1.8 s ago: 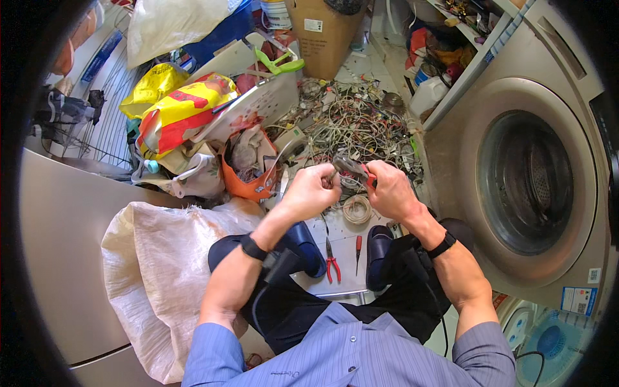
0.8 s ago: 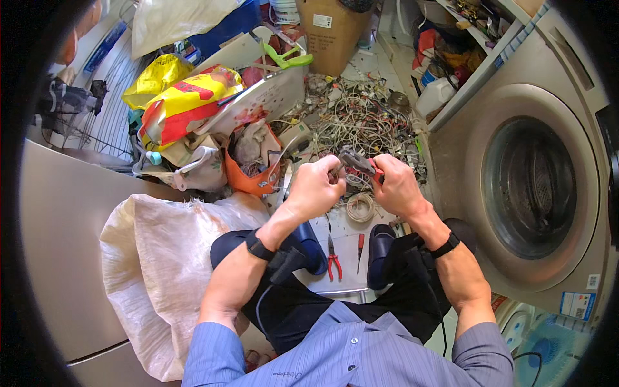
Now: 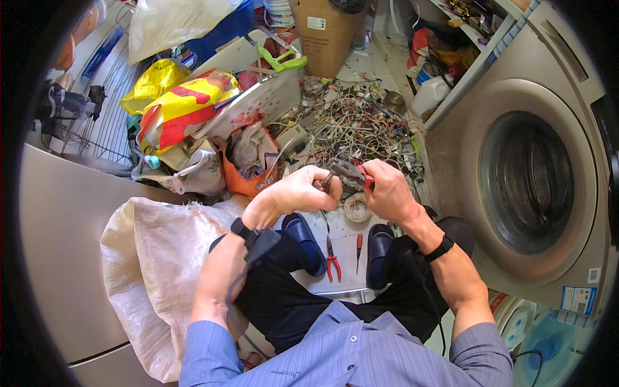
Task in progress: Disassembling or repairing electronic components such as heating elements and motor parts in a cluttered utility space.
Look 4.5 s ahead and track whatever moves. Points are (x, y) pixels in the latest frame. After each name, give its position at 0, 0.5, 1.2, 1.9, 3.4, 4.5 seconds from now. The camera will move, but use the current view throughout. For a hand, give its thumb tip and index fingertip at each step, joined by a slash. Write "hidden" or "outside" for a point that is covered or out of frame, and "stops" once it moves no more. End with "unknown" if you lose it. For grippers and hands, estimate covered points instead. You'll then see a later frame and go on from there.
red and black combination pliers: (363, 176) (361, 180) (363, 176) (361, 173) (343, 201) (340, 201)
small copper-wound motor rotor: (322, 184) (322, 187) (325, 183) (324, 180) (328, 158) (328, 160)
left hand: (338, 197)/(334, 196) (336, 201)/(335, 200) (341, 206)/(339, 204) (342, 194)/(339, 192) (346, 156)/(337, 152) (341, 162)/(336, 157)
right hand: (367, 176)/(366, 169) (364, 178)/(363, 171) (369, 178)/(368, 170) (370, 177)/(367, 168) (330, 197)/(331, 208) (326, 198)/(328, 209)

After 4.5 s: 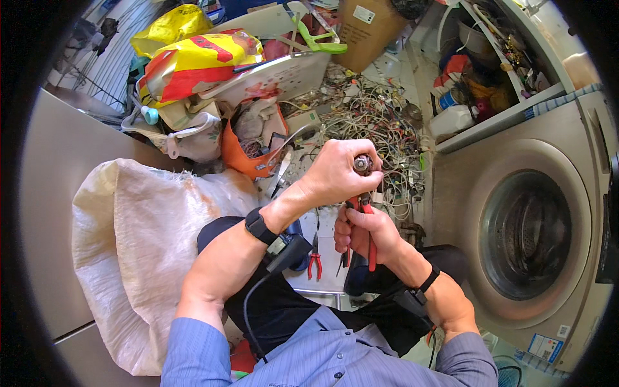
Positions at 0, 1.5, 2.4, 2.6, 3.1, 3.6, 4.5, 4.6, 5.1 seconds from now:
red and black combination pliers: (363, 213) (350, 213) (337, 216) (340, 216) (345, 224) (364, 207) (384, 171) (383, 171) (378, 175)
small copper-wound motor rotor: (363, 166) (351, 159) (345, 153) (349, 157) (351, 160) (341, 161) (341, 150) (340, 149) (361, 153)
left hand: (377, 173)/(373, 166) (374, 160)/(370, 157) (372, 165)/(361, 159) (373, 168)/(362, 159) (378, 168)/(367, 164) (343, 132)/(357, 154) (324, 121)/(354, 141) (324, 122)/(353, 141) (359, 156)/(367, 138)
right hand: (348, 206)/(347, 217) (337, 201)/(333, 213) (337, 215)/(315, 220) (337, 217)/(315, 221) (338, 225)/(326, 226) (355, 206)/(354, 209) (363, 175)/(360, 166) (364, 174)/(360, 164) (364, 178)/(360, 175)

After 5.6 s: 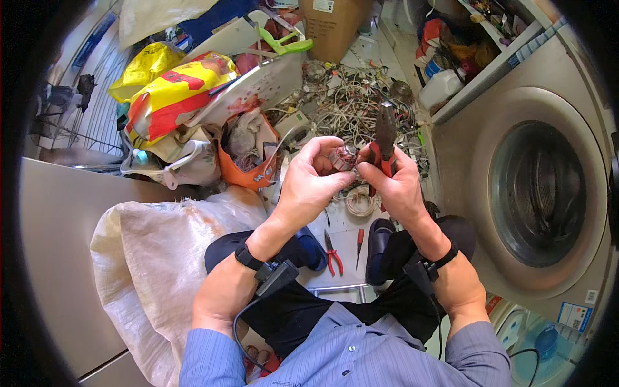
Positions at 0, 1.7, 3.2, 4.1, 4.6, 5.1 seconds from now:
red and black combination pliers: (383, 152) (376, 168) (397, 157) (390, 161) stops
small copper-wound motor rotor: (343, 159) (346, 173) (358, 175) (357, 176) (359, 181) (357, 181)
left hand: (351, 173)/(343, 142) (351, 182)/(347, 158) (366, 194)/(364, 159) (355, 175)/(365, 161) (353, 175)/(361, 176) (355, 178)/(363, 176)
right hand: (362, 165)/(366, 155) (361, 172)/(365, 164) (376, 168)/(379, 167) (374, 167)/(375, 170) (375, 165)/(374, 172) (373, 171)/(373, 172)

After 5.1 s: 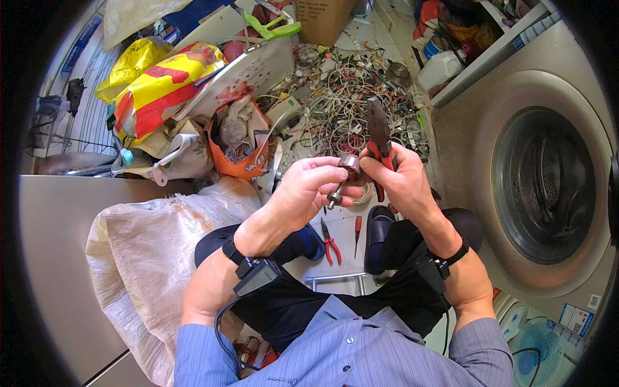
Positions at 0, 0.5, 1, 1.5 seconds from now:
left hand: (344, 168)/(354, 165) (347, 174)/(358, 159) (346, 179)/(359, 159) (347, 185)/(356, 153)

